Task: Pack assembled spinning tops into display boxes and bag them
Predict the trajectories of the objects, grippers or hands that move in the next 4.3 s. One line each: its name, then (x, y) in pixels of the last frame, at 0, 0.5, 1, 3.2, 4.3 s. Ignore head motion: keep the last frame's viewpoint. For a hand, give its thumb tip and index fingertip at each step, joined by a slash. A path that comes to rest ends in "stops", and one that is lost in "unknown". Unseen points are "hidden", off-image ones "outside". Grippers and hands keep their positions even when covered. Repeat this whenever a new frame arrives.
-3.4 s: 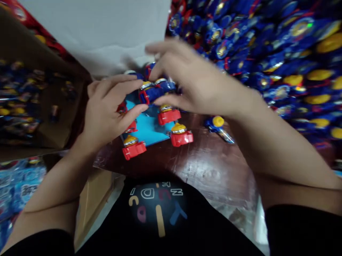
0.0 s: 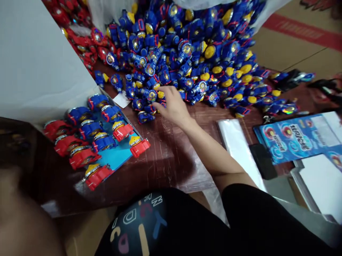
blue spinning top launcher: (159, 96) (176, 127) (173, 167) (115, 163) (115, 163)
right hand: (153, 104)/(156, 90) (171, 133)/(176, 113) (180, 172)/(169, 150) (149, 127)/(123, 108) (127, 142)/(136, 134)

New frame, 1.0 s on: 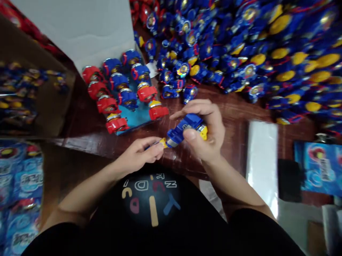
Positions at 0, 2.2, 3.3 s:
blue display box of spinning tops: (127, 100) (127, 100) (123, 91)
blue spinning top launcher: (187, 128) (131, 118) (131, 118)
left hand: (162, 148)/(165, 154) (1, 81)/(39, 65) (95, 112)/(81, 113)
right hand: (195, 130)/(190, 110) (179, 77)/(154, 60) (148, 96)/(158, 94)

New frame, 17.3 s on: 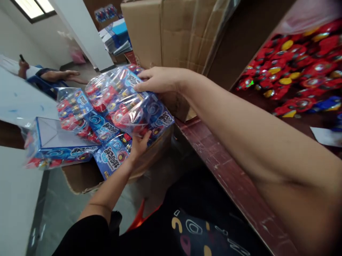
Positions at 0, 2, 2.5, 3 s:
blue display box of spinning tops: (128, 103) (144, 95) hidden hidden
clear plastic bag: (126, 96) (147, 89) hidden hidden
right hand: (131, 90)/(138, 88) (166, 103)/(163, 95) unknown

